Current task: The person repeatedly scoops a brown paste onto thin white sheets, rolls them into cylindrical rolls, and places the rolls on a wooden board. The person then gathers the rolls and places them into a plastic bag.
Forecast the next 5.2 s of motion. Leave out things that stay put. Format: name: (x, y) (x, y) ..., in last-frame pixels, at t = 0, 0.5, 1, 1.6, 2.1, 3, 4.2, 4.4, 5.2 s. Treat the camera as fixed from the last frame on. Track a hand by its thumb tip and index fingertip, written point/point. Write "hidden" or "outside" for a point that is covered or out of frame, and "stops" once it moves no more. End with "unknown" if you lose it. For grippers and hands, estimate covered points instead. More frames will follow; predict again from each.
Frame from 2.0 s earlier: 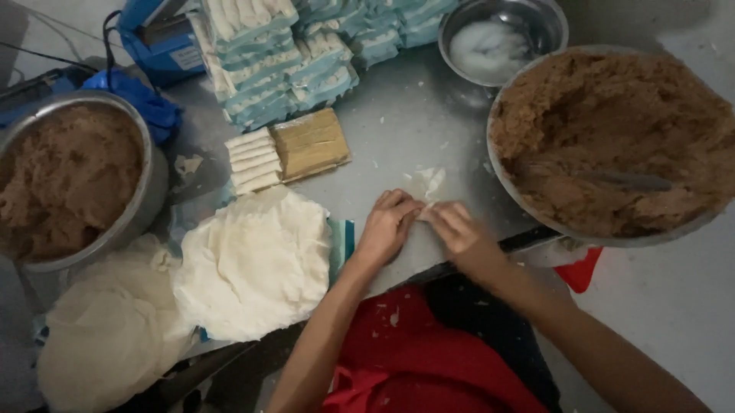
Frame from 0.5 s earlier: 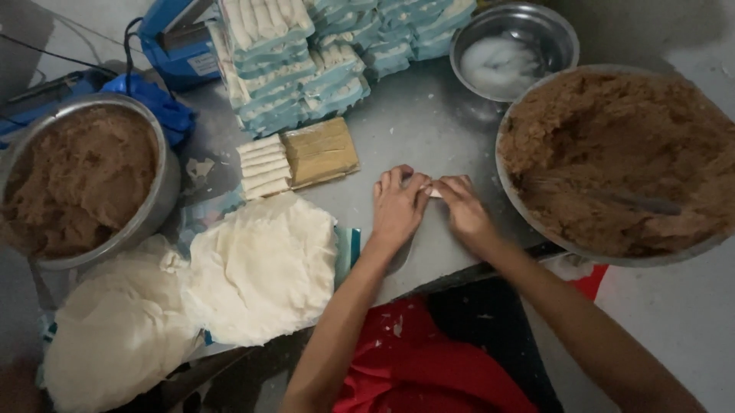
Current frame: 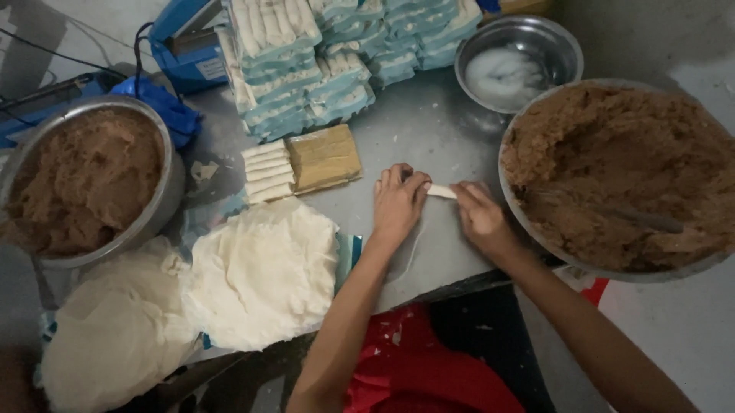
small white filled roll: (441, 192) (423, 176) (333, 168) (323, 176) (314, 183) stops
thin white wrapper: hidden hidden hidden (254, 268) (239, 274) (434, 241) (440, 240) (432, 238) (439, 243)
metal fork: (629, 217) (629, 217) (629, 217) (629, 217) (629, 217) (629, 217) (629, 217) (629, 217) (602, 209)
left hand: (427, 187)/(428, 183) (383, 241)/(382, 221) (278, 246)/(274, 235) (248, 233)/(249, 227) (210, 266)/(203, 260) (404, 283)/(414, 275) (408, 282)/(401, 273) (409, 279)/(404, 270) (427, 288)/(427, 267)
right hand: (458, 202)/(446, 188) (438, 199)/(428, 178) (339, 177)/(324, 168) (276, 203)/(264, 188) (261, 229)/(258, 231) (489, 270)/(479, 263) (406, 246)/(401, 212) (466, 262)/(464, 224) (612, 209)/(595, 186)

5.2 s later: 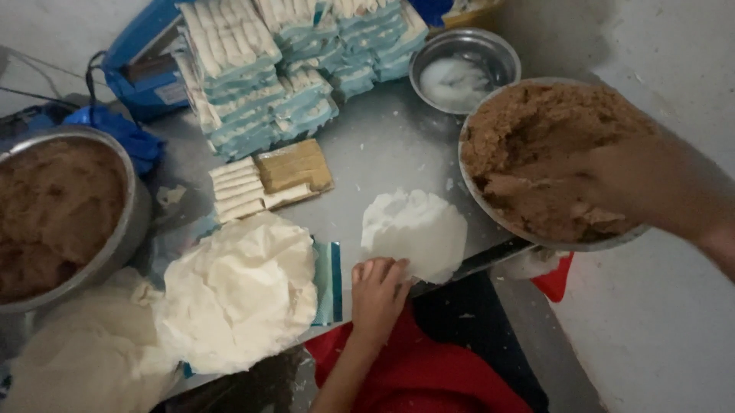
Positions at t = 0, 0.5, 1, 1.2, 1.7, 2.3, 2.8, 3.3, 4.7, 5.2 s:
thin white wrapper: (415, 235) (414, 231) (415, 232) (415, 233) (414, 220) (414, 219) (408, 219) (411, 225) (400, 207) (400, 201)
metal fork: (551, 181) (457, 264) (452, 260) (539, 197) (583, 169) stops
left hand: (408, 280)/(406, 260) (415, 268)/(415, 269) (417, 277)/(420, 276) (417, 268)/(417, 271) (412, 249)/(408, 245) (409, 239)/(403, 232) (390, 239)/(395, 228) (411, 241)/(408, 220) (396, 209)/(391, 208) (396, 199)/(391, 200)
right hand: (560, 182)/(544, 165) (477, 262)/(461, 267) (487, 259)/(488, 267) (560, 226)/(561, 235) (417, 250)/(421, 251) (414, 241)/(404, 230) (442, 239)/(424, 225) (427, 233)/(416, 231) (404, 207)/(400, 210) (411, 204)/(398, 202)

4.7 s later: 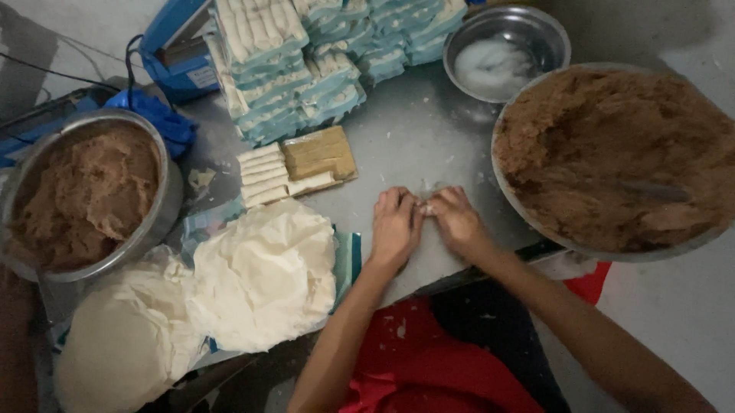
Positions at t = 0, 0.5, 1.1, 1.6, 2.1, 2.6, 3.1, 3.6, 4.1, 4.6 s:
thin white wrapper: (426, 206) (427, 202) (424, 190) (421, 176) (325, 166) (292, 183) (310, 177) stops
thin white wrapper: hidden hidden hidden hidden hidden (259, 268) (273, 265) (325, 217) (409, 216) (430, 224)
left hand: (421, 209)/(416, 207) (422, 198)/(417, 199) (418, 192)/(415, 185) (407, 239)/(404, 218) (284, 261)/(278, 239) (259, 244)/(257, 239) (259, 250)/(247, 219) (244, 264)/(237, 251) (402, 174)/(400, 168) (417, 264)/(420, 258)
right hand: (430, 208)/(425, 210) (437, 206)/(424, 202) (437, 189)/(422, 187) (423, 200)/(413, 185) (332, 170)/(312, 163) (286, 189)/(280, 169) (274, 220)/(273, 217) (352, 156)/(345, 154) (435, 161)/(406, 136) (467, 282)/(448, 270)

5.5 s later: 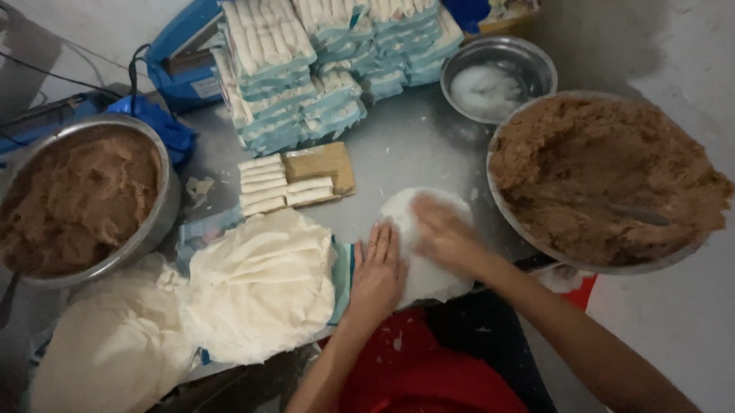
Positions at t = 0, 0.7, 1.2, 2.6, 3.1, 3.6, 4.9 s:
thin white wrapper: (426, 243) (431, 239) (429, 242) (433, 241) (430, 224) stops
metal fork: (620, 211) (620, 211) (560, 206) hidden (628, 195) stops
left hand: (403, 260)/(394, 232) (429, 301)/(432, 275) (440, 296)/(436, 292) (431, 286)/(427, 286) (438, 258)/(436, 249) (432, 256)/(425, 251) (421, 234)/(426, 233)
right hand: (415, 246)/(412, 217) (541, 248)/(520, 220) (563, 211)/(579, 212) (550, 260)/(542, 263) (442, 260)/(438, 250) (438, 256)/(433, 257) (443, 233)/(437, 238)

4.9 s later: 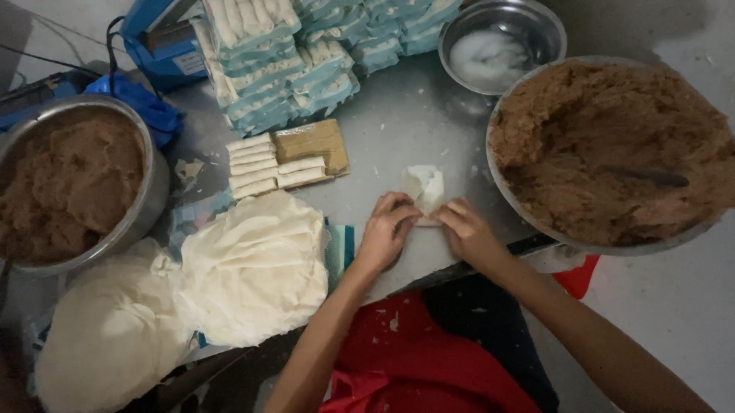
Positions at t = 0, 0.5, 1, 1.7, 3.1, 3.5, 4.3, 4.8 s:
thin white wrapper: (426, 204) (419, 199) (417, 190) (423, 174) (282, 157) (298, 157) stops
thin white wrapper: hidden hidden hidden hidden hidden (262, 239) (420, 200) (425, 238)
left hand: (416, 217)/(420, 216) (411, 209)/(414, 210) (413, 195)/(410, 193) (409, 169)/(408, 168) (276, 231)/(274, 225) (248, 215)/(250, 212) (393, 198)/(390, 195) (390, 249)/(388, 243)
right hand: (438, 216)/(432, 221) (427, 219)/(419, 209) (426, 201)/(416, 194) (441, 178)/(429, 170) (283, 166)/(270, 165) (275, 223)/(283, 213) (467, 212)/(460, 209) (440, 105)/(454, 96)

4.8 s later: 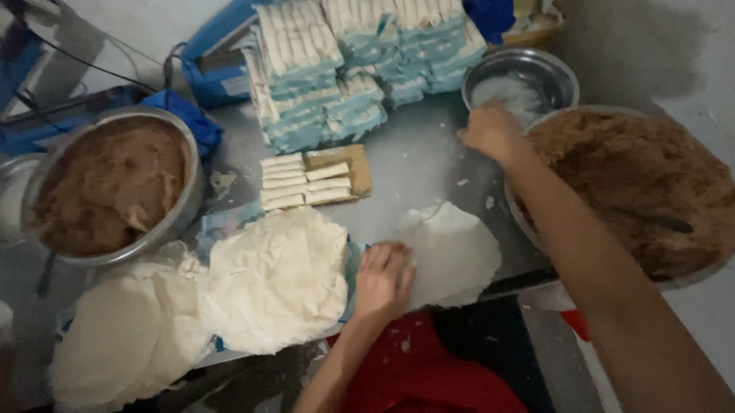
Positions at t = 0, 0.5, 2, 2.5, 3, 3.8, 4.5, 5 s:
thin white wrapper: (446, 255) (441, 246) (445, 245) (445, 245) (445, 242) (451, 240) (442, 231) (440, 229)
metal fork: (645, 218) (645, 218) hidden (568, 219) (487, 281) (559, 243) (641, 200) (641, 200)
left hand: (412, 263)/(410, 257) (404, 219)/(395, 204) (457, 296)/(459, 296) (462, 310)/(472, 282) (451, 283)/(451, 290) (433, 244)/(443, 227) (443, 262)/(434, 253) (419, 252)/(421, 243)
right hand: (462, 136)/(474, 130) (441, 190)/(442, 177) (626, 226)/(645, 231) (607, 233)/(598, 217) (540, 286)/(522, 284) (574, 202)/(570, 203) (449, 257)/(441, 253) (474, 248)/(467, 243)

